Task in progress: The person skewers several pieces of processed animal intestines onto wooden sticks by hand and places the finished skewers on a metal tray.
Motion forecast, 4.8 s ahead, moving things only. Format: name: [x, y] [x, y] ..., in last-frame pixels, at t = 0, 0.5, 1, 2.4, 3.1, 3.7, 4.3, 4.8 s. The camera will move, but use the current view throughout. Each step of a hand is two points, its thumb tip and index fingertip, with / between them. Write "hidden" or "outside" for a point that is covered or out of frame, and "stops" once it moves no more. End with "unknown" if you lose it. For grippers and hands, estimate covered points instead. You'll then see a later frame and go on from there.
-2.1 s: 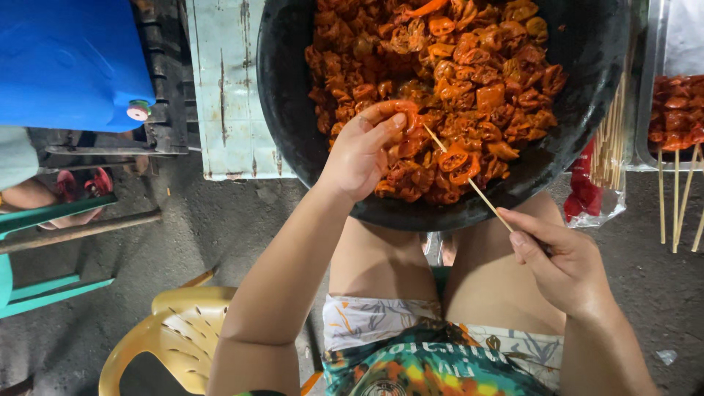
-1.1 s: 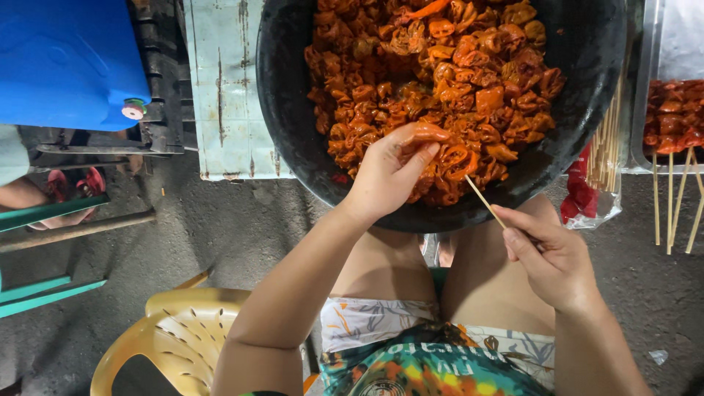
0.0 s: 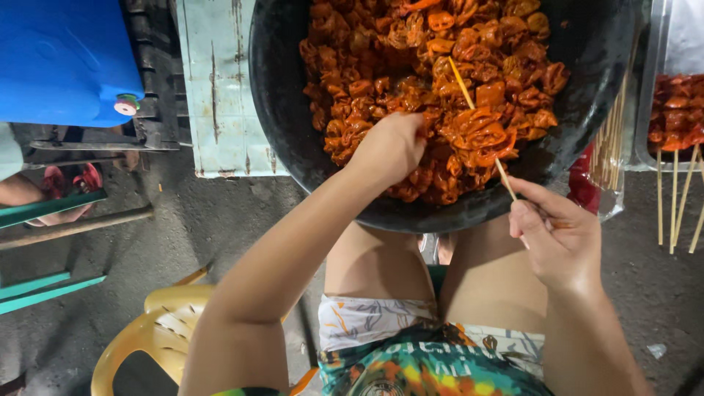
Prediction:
wooden skewer with intestine pieces: [493, 151] [503, 159] [498, 156] [466, 177] [493, 166] [495, 167] [477, 175] [499, 165]
folded orange intestine piece: [479, 130] [491, 139] [487, 136] [455, 159] [484, 150] [486, 152] [468, 161] [489, 148]
wrinkled orange intestine piece: hidden hidden hidden [445, 142] [472, 132] [473, 134] [456, 143] [480, 131]
left hand: [419, 141]/[417, 130] [398, 117]/[392, 100] [406, 145]/[405, 141] [436, 144]/[454, 125] [416, 145]/[404, 140] [393, 129]/[396, 117] [398, 109]/[406, 92] [389, 118]/[397, 103]
right hand: [515, 207]/[511, 182] [528, 215]/[523, 191] [524, 216]/[521, 192] [500, 228]/[492, 206] [521, 222]/[517, 198] [521, 223]/[517, 200] [511, 229]/[504, 206] [527, 223]/[522, 199]

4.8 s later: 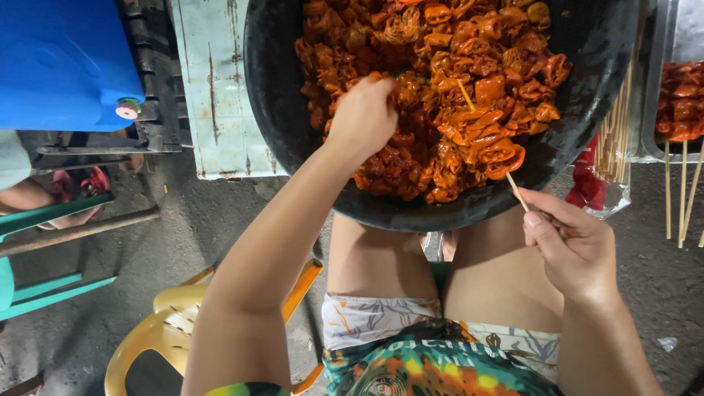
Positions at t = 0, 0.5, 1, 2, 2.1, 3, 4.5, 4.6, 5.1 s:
wooden skewer with intestine pieces: [500, 160] [498, 164] [499, 162] [500, 161] [502, 162] [499, 163] [484, 168] stops
folded orange intestine piece: [491, 143] [489, 148] [489, 145] [490, 144] [492, 145] [489, 147] [475, 152] stops
wrinkled orange intestine piece: [481, 125] [476, 129] [477, 127] [479, 126] [481, 127] [478, 128] [464, 134] stops
left hand: [389, 114]/[397, 100] [387, 88]/[386, 87] [399, 101]/[403, 88] [387, 112]/[389, 104] [376, 119]/[375, 106] [408, 66]/[409, 58] [377, 77]/[373, 68] [379, 84]/[381, 67] [380, 107]/[375, 90]
right hand: [530, 219]/[525, 194] [527, 219]/[521, 195] [527, 220]/[522, 194] [529, 220]/[524, 197] [530, 220]/[525, 196] [526, 221]/[521, 195] [513, 223]/[506, 198] stops

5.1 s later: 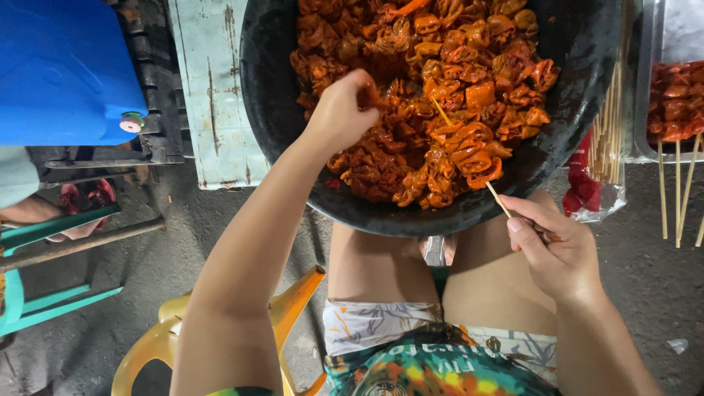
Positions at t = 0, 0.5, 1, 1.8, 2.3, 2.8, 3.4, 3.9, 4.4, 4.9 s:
wooden skewer with intestine pieces: [481, 171] [462, 177] [479, 170] [469, 175] [491, 165] [512, 151] [488, 168] [485, 174] stops
folded orange intestine piece: [471, 154] [451, 162] [470, 154] [460, 161] [481, 148] [503, 134] [478, 150] [474, 158] stops
wrinkled orange intestine piece: [460, 137] [441, 148] [459, 136] [449, 145] [469, 130] [494, 117] [468, 134] [462, 141] stops
smooth orange intestine piece: hidden hidden hidden hidden hidden hidden [425, 78] [439, 96] [442, 107] [442, 105]
left hand: [375, 112]/[370, 96] [385, 109]/[392, 102] [383, 105]/[384, 90] [387, 107]/[401, 96] [392, 134]/[394, 122] [426, 29]/[427, 17] [411, 63]/[416, 58] [424, 91]/[426, 84] [424, 102]/[430, 97] [446, 138]/[453, 110]
right hand: [512, 224]/[505, 201] [502, 229]/[493, 208] [513, 224]/[506, 200] [506, 225]/[497, 204] [523, 222]/[516, 197] [538, 212]/[535, 186] [522, 225]/[514, 200] [521, 229]/[512, 205] [518, 229]/[511, 205] [515, 229]/[508, 204]

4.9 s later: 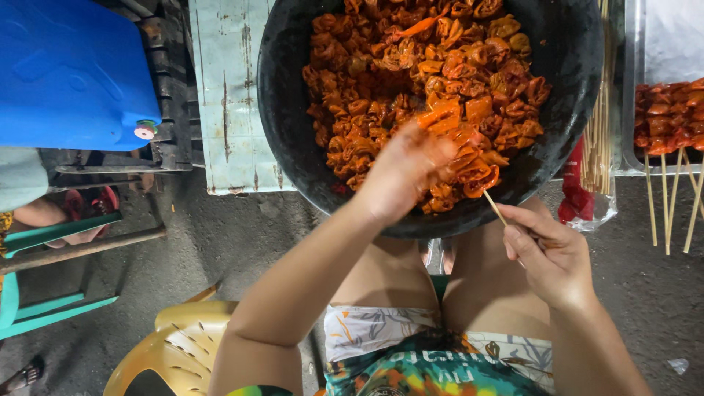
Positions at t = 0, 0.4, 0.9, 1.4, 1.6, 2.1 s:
left hand: [446, 143]/[452, 119] [455, 154]/[462, 136] [480, 181]/[476, 154] [461, 165]/[465, 144] [462, 163]/[467, 145] [411, 184]/[406, 152]
right hand: [509, 234]/[502, 210] [503, 234]/[497, 211] [503, 232]/[498, 214] [499, 233]/[495, 214] [499, 232]/[493, 214] [505, 216]/[505, 197]

